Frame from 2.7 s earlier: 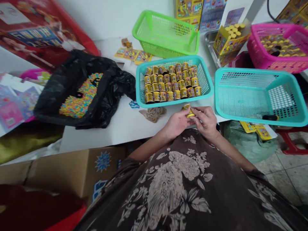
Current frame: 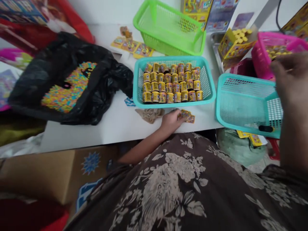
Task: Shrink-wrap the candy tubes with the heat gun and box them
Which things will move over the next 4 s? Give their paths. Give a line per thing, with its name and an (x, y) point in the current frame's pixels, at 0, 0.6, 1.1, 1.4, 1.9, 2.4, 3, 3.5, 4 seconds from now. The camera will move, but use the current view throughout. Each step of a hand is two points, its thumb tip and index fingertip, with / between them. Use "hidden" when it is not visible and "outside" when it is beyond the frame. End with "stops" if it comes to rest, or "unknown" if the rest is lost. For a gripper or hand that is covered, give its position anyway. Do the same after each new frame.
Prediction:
black candy tube with yellow cap: (266, 129) (266, 129) (266, 129) (266, 129) (266, 129) (266, 129) (263, 123) (224, 122) (194, 129)
yellow printed shrink sleeve: hidden (186, 115) (188, 118) (190, 116) (185, 118) (191, 120) (192, 122) (193, 124) (187, 123)
left hand: (187, 119)/(181, 117) (188, 121)/(186, 121) (188, 122)/(184, 114) (192, 119)/(189, 120) (191, 120)/(184, 123) (196, 123)/(185, 124) (198, 125)/(186, 124) (197, 127)/(186, 126) (192, 127)/(185, 124)
right hand: (269, 63)/(263, 67) (186, 118)/(189, 120) (190, 117)/(193, 120) (193, 117)/(194, 120) (256, 114)/(254, 111) unknown

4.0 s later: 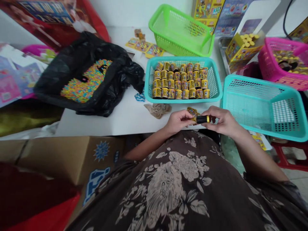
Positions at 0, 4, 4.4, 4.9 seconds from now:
black candy tube with yellow cap: (204, 119) hidden (155, 139) (161, 118)
yellow printed shrink sleeve: (193, 119) (153, 120) (158, 119) (162, 119)
left hand: (198, 122)/(191, 121) (159, 121)/(153, 121) (164, 120)/(159, 120) (164, 120)/(160, 121)

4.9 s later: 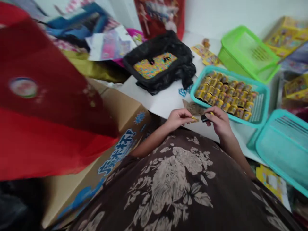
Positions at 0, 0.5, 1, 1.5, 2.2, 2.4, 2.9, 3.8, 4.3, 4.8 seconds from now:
black candy tube with yellow cap: (206, 117) (202, 122) (203, 120) (199, 121) (197, 119) (195, 120) (201, 123) (200, 119) (199, 122) (197, 122)
yellow printed shrink sleeve: (194, 119) (197, 122) (197, 125) (196, 123) (194, 122) (194, 121) (200, 124) (199, 119) (199, 122) (196, 123)
left hand: (198, 121)/(191, 120) (201, 127)/(195, 122) (202, 125)/(196, 122) (201, 120)/(199, 117) (199, 116)/(195, 115) (200, 116)/(196, 115) (207, 115)/(199, 118) (204, 115)/(198, 116) (204, 115)/(200, 118) (198, 117)/(200, 118)
right hand: (203, 115)/(204, 116) (199, 118)/(201, 120) (196, 118)/(199, 120) (196, 123)/(192, 112) (192, 120)/(193, 116) (190, 121)/(190, 115) (203, 122)/(197, 119) (200, 123)/(200, 116) unknown

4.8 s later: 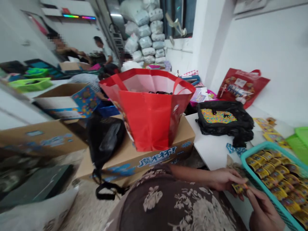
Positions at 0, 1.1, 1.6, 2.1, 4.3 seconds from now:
black candy tube with yellow cap: (240, 187) (235, 191) outside outside hidden
yellow printed shrink sleeve: (238, 188) (232, 191) hidden hidden hidden
left hand: (246, 183)/(245, 187) (252, 195)/(232, 186) unknown
right hand: (246, 189)/(248, 189) (237, 184)/(238, 193) (269, 223)/(276, 230) (281, 229)/outside unknown

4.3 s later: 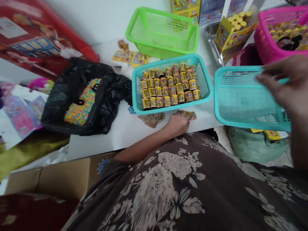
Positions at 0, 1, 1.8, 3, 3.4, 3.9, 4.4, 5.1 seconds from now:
small stack of yellow shrink sleeves: (189, 116) (188, 114) (182, 123) hidden hidden hidden hidden hidden
empty teal plastic basket: (253, 98) (253, 98) (253, 98) (253, 98) (253, 98) (262, 99) outside (158, 32)
left hand: (188, 121)/(187, 119) (187, 117)/(188, 116) (184, 121)/(174, 122) (132, 41)/(129, 34) (147, 46)/(146, 46) (222, 128)/(227, 118) (221, 95)/(224, 101) (136, 46)/(138, 44)
right hand: (260, 81)/(264, 73) (198, 116)/(193, 113) (198, 116)/(194, 116) (197, 118)/(192, 119) (196, 117)/(192, 118) unknown

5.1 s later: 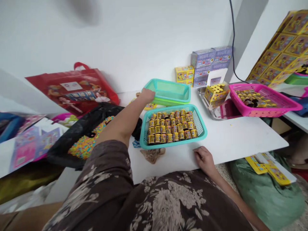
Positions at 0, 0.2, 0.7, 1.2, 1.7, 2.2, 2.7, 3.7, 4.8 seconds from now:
teal basket of candy tubes: (173, 126) (173, 126) (175, 126) (184, 124) stops
left hand: (151, 98)/(153, 97) (156, 99)/(155, 94) (151, 125)/(148, 124) (156, 123)/(152, 121) (157, 149)/(159, 151) (164, 148)/(160, 145) (161, 148)/(160, 152) (157, 165)/(155, 152) (163, 157)/(155, 150)
right hand: (196, 152)/(192, 154) (198, 147)/(197, 147) (203, 142)/(205, 139) (203, 141)/(207, 138) (223, 146)/(221, 144) unknown

